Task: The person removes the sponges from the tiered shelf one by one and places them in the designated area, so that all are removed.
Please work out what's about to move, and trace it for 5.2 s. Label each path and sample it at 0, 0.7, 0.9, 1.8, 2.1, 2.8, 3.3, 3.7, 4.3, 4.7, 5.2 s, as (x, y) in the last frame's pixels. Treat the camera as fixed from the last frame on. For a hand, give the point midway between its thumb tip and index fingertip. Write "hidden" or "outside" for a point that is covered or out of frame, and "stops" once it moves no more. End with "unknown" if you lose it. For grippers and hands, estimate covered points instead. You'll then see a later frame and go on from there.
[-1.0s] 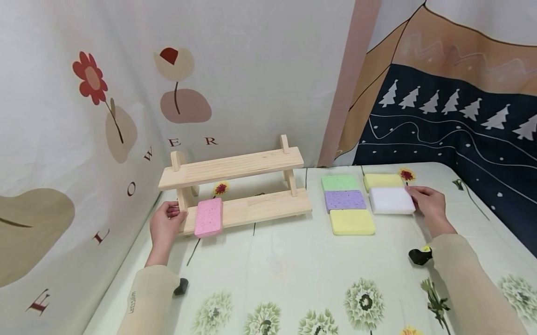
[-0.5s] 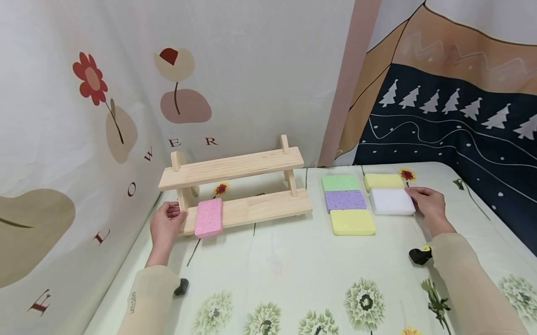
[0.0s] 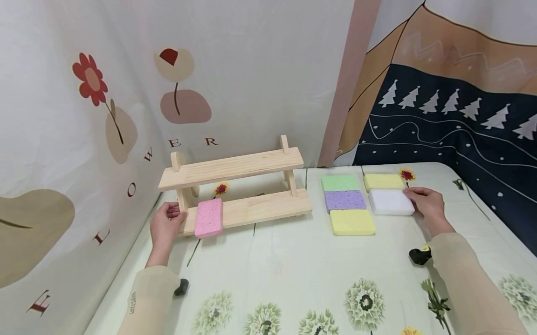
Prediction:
right hand: (399, 190) (400, 190) (404, 189) (404, 183) (396, 179) (334, 180) (287, 192) (266, 200) (232, 217) (218, 224) (211, 222)

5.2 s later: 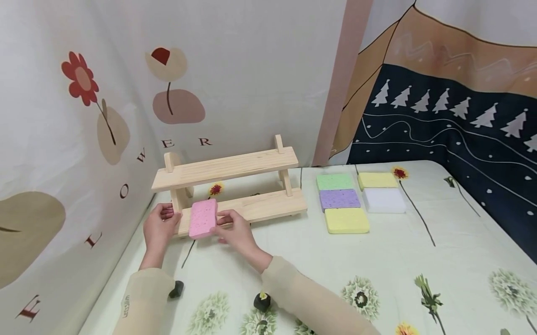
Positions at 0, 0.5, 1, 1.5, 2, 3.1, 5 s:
pink sponge: (203, 218) (204, 220) (208, 223) (216, 227) (233, 226) (304, 211) (395, 220)
right hand: (205, 223) (207, 225) (214, 228) (225, 226) (245, 218) (317, 197) (403, 208)

